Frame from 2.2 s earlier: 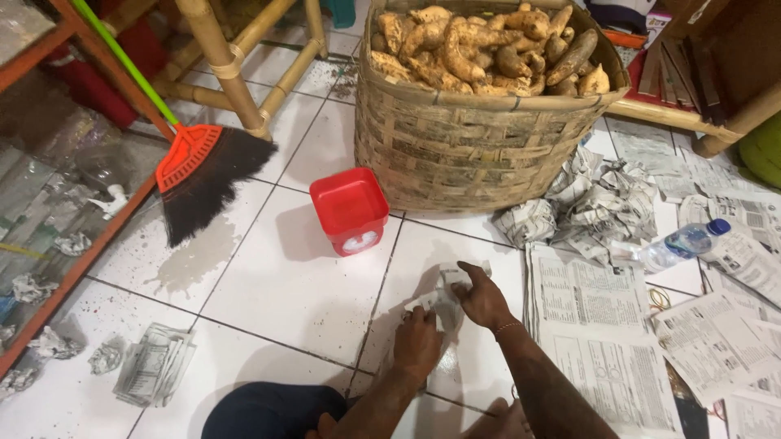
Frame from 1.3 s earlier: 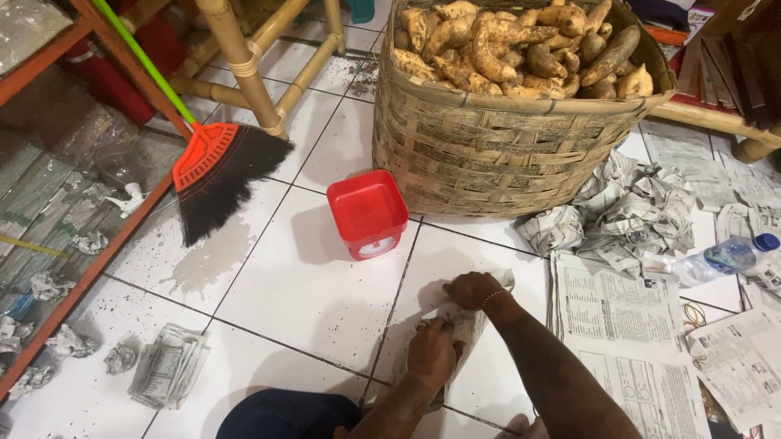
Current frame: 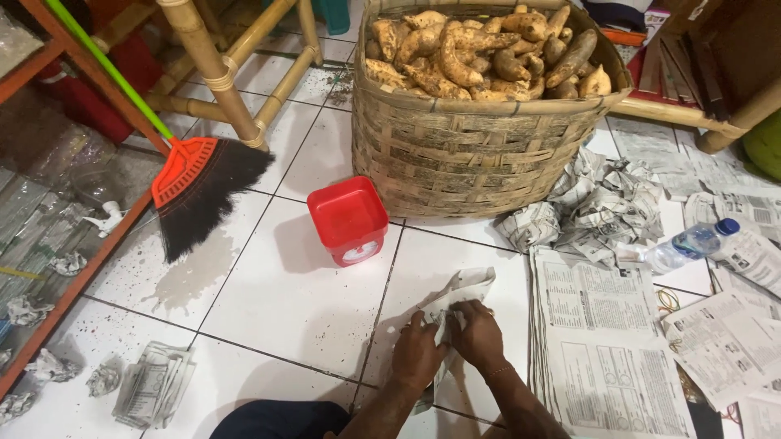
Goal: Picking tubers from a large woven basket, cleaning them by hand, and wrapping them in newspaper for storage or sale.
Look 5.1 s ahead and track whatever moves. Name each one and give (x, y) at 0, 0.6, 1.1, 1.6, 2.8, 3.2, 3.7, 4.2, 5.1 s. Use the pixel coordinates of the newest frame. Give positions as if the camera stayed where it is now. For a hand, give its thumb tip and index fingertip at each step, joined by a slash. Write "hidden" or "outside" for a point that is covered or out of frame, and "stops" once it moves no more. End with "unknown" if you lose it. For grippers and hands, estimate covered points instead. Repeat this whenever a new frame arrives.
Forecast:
newspaper-wrapped parcel: (445, 311) (441, 329) (442, 326) (445, 327) (452, 326) (439, 330) (436, 332) (435, 332) (426, 349)
left hand: (441, 346)/(435, 328) (443, 347)/(437, 326) (444, 348)/(437, 327) (445, 351)/(439, 322) (445, 348)/(437, 323) (441, 343)/(435, 329) (431, 344)/(426, 307) (427, 336)/(429, 331) (420, 348)/(414, 322)
right hand: (450, 320)/(453, 312) (452, 310)/(442, 300) (464, 302)/(462, 303) (457, 303)/(463, 291) (473, 286)/(473, 291) (448, 327)/(440, 312) (432, 340)/(434, 326) (437, 354)/(430, 339) (434, 358)/(424, 340)

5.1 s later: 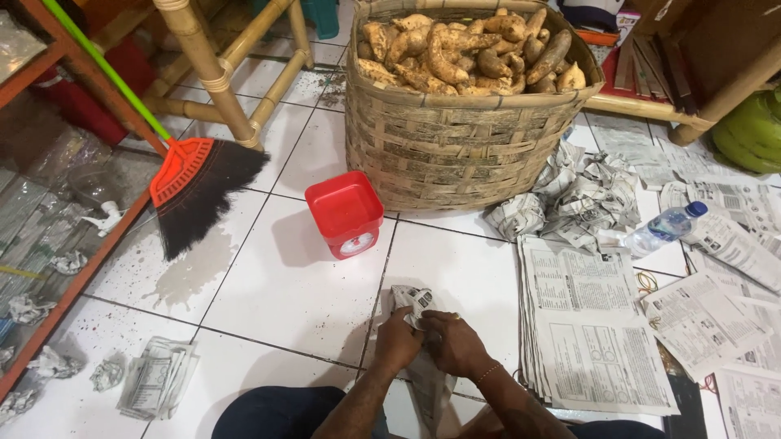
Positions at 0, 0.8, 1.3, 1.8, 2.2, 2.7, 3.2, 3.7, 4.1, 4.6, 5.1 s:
left hand: (417, 334)/(410, 310) (418, 328)/(422, 313) (421, 325)/(426, 317) (428, 335)/(419, 314) (428, 354)/(416, 313) (427, 355)/(414, 311) (434, 348)/(413, 310) (437, 345)/(416, 312) (437, 348)/(417, 312) (434, 354)/(414, 309) (429, 352)/(414, 309)
right hand: (431, 342)/(420, 325) (429, 326)/(428, 321) (435, 331)/(437, 330) (443, 357)/(449, 342) (452, 363)/(457, 353) (446, 362)/(452, 365) (448, 355)/(455, 352) (447, 349)/(450, 350) (448, 359)/(452, 350) (449, 362)/(453, 366) (441, 370)/(445, 371)

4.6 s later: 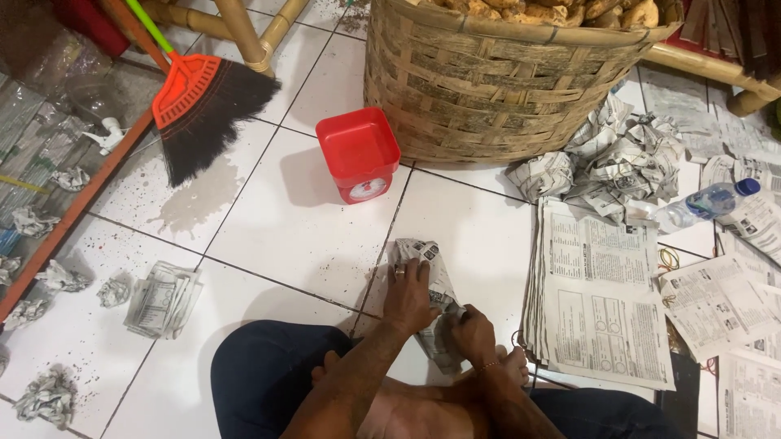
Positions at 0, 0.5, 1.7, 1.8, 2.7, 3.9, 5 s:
newspaper-wrapped parcel: (436, 295) (433, 293) (430, 290) (430, 292) (431, 290) (431, 292) (425, 272)
left hand: (437, 308)/(423, 262) (433, 305)/(423, 262) (418, 314)/(425, 265) (420, 314)/(424, 264) (428, 317)/(422, 262) (438, 312)/(423, 262) (419, 312)/(432, 266)
right hand: (452, 317)/(455, 321) (443, 323)/(447, 325) (426, 327)/(418, 333) (429, 338)/(425, 343) (450, 327)/(453, 321) (451, 350)/(438, 340) (440, 300)/(438, 296)

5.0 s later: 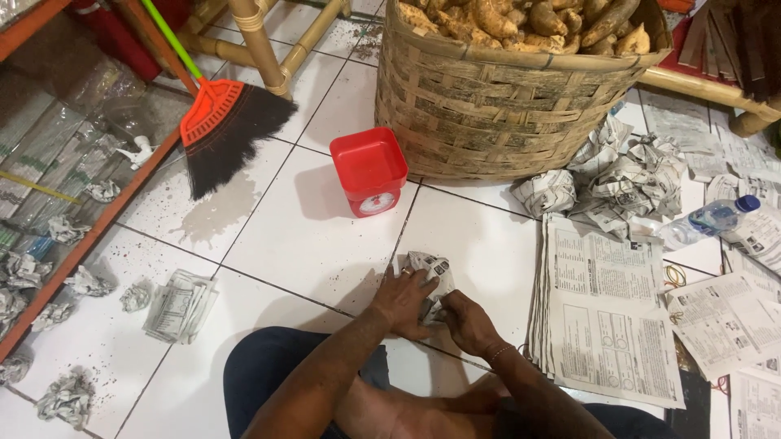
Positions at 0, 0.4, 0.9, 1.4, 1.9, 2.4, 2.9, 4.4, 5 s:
newspaper-wrapped parcel: (430, 285) (431, 286) (431, 286) (430, 290) (430, 289) (432, 294) (430, 294) (431, 305) (419, 298)
left hand: (424, 325)/(437, 279) (428, 312)/(436, 282) (433, 316)/(435, 283) (435, 311)/(437, 286) (431, 305)/(436, 287) (435, 297)/(433, 284) (439, 306)/(414, 281) (427, 326)/(424, 290) (414, 326)/(410, 281)
right hand: (445, 314)/(443, 310) (440, 315)/(444, 310) (445, 312)/(445, 311) (444, 306)/(444, 306) (440, 300)/(446, 299) (438, 295)/(458, 284) (427, 303)/(444, 298) (580, 346)/(578, 349) (668, 283)/(673, 285)

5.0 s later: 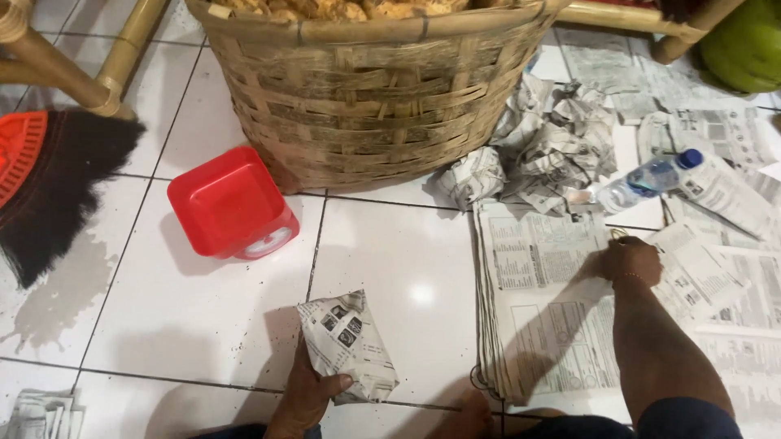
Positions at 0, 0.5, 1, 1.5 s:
newspaper-wrapped parcel: (348, 345) (361, 346) (367, 377) (372, 401)
left hand: (346, 384)/(335, 324) (360, 384)/(353, 323) (352, 416)/(370, 366) outside/(370, 403)
right hand: (613, 245)/(618, 245) (637, 249)/(645, 245) (473, 371)/(477, 330) outside/(405, 362)

